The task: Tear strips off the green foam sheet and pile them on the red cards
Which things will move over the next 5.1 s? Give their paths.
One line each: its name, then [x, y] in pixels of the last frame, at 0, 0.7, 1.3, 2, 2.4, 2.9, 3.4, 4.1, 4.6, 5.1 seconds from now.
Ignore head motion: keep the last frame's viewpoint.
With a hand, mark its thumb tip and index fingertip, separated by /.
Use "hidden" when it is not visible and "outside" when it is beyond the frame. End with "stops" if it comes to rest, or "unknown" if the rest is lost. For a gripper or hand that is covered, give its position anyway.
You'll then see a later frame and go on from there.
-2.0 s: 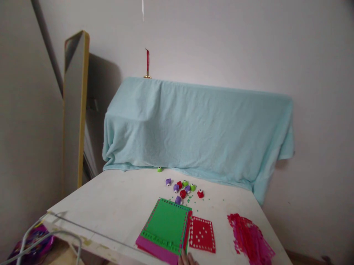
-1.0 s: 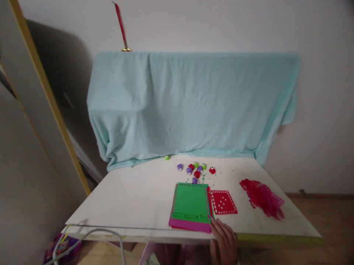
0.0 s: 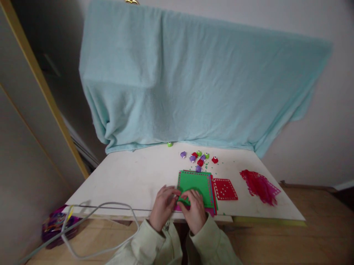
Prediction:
right hand: [181, 202]/[182, 200] [180, 205]/[181, 201] [178, 206]/[178, 206] [181, 207]/[180, 201] [180, 207]/[180, 205] [181, 206]/[180, 206] [180, 207]/[180, 207] [184, 206]/[183, 205] [189, 212]/[189, 212] [192, 207]/[189, 207]

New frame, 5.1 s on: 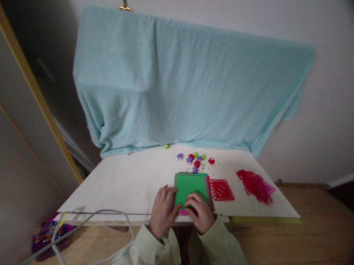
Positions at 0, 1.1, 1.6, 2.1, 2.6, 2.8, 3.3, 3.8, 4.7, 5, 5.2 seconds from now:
green perforated strip: hidden hidden [194, 217] [204, 213] [210, 215] [214, 216] [205, 217] [212, 216] [212, 210] [218, 212] [217, 210]
left hand: [177, 205]/[179, 192] [188, 225]/[191, 209] [190, 225]/[195, 210] [192, 223]/[194, 208] [190, 222]/[193, 207] [190, 222]/[194, 208] [192, 224]/[195, 208] [189, 222]/[195, 208] [193, 223]/[195, 208] stops
right hand: [189, 208]/[185, 209] [195, 208]/[192, 209] [201, 214]/[199, 209] [197, 208]/[196, 207] [204, 212]/[204, 212] [206, 214]/[204, 208] [198, 209]/[197, 207] [208, 210]/[208, 212] [202, 209]/[201, 210] [207, 208]/[206, 210] [208, 207]/[207, 211]

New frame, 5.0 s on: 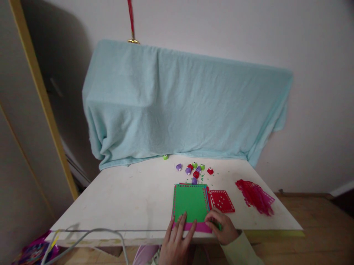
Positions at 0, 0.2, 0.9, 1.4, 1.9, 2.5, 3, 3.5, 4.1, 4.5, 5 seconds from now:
green perforated sheet: [191, 203] [191, 203] [191, 204] [191, 204] [191, 204] [190, 204] [190, 204] [191, 204] [191, 205] [196, 205] [207, 227]
green perforated strip: [219, 225] [218, 223] [224, 224] [231, 220] [227, 218] [224, 198] [242, 204] [248, 204] stops
red perforated card: [222, 201] [222, 201] [222, 201] [222, 201] [222, 201] [222, 201] [222, 201] [225, 198] [232, 197] stops
left hand: [194, 239]/[196, 221] [194, 240]/[196, 221] [194, 240]/[196, 221] [194, 241]/[196, 222] [195, 242]/[196, 221] [194, 242]/[196, 221] [196, 244]/[198, 223] [196, 242]/[198, 223] [198, 246]/[200, 225] [195, 240]/[197, 225] [188, 243]/[196, 231]
right hand: [208, 221]/[207, 224] [209, 221]/[208, 225] [215, 220]/[214, 225] [223, 214]/[221, 217] [227, 207]/[227, 204] [226, 201]/[233, 186] [246, 206]/[250, 194] [226, 214]/[223, 208] [235, 213]/[233, 204] [236, 214]/[234, 201] [216, 228]/[218, 202]

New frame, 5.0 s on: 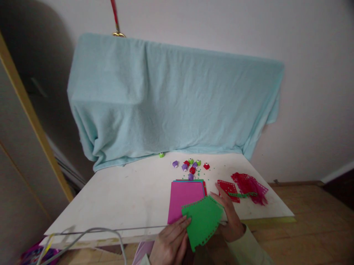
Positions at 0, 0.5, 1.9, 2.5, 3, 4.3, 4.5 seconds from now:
green perforated sheet: [202, 220] [195, 214] [188, 205] [186, 202] stops
left hand: [184, 237]/[192, 225] [183, 234]/[185, 217] [167, 233]/[176, 223] [182, 229]/[182, 225] [180, 215]/[179, 217] [177, 217]/[181, 215] [177, 217]/[180, 216]
right hand: [211, 220]/[213, 196] [209, 220]/[206, 220] [213, 220]/[204, 216] [201, 220]/[200, 220] [198, 215]/[201, 217] [198, 214]/[195, 208] [192, 230]/[181, 220]

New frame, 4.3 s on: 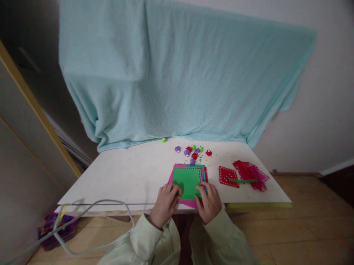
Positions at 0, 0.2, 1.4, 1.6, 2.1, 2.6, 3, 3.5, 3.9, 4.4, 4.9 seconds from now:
left hand: [178, 197]/[182, 196] [178, 197]/[181, 196] [171, 199]/[180, 199] [170, 194]/[177, 194] [166, 190]/[168, 184] [175, 192]/[177, 183] [181, 210]/[188, 200] [182, 211]/[190, 201] [180, 210]/[189, 201] [175, 211]/[184, 203] [172, 213]/[182, 203]
right hand: [198, 195]/[195, 190] [191, 209]/[182, 199] [211, 208]/[204, 199] [209, 210]/[204, 198] [200, 205]/[200, 192] [210, 197]/[213, 186] [197, 208]/[190, 199] [201, 208]/[192, 199] [213, 207]/[205, 197] [214, 206]/[206, 197] [191, 210]/[185, 199]

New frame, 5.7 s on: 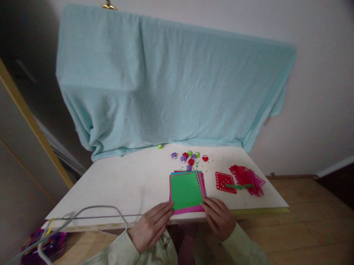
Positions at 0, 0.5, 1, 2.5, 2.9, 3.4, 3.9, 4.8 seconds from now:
left hand: [165, 225]/[177, 212] [179, 224]/[187, 210] [178, 226]/[186, 211] [168, 221]/[179, 213] [169, 222]/[176, 215] [169, 221]/[175, 215] [173, 226]/[179, 214] [169, 223]/[174, 218]

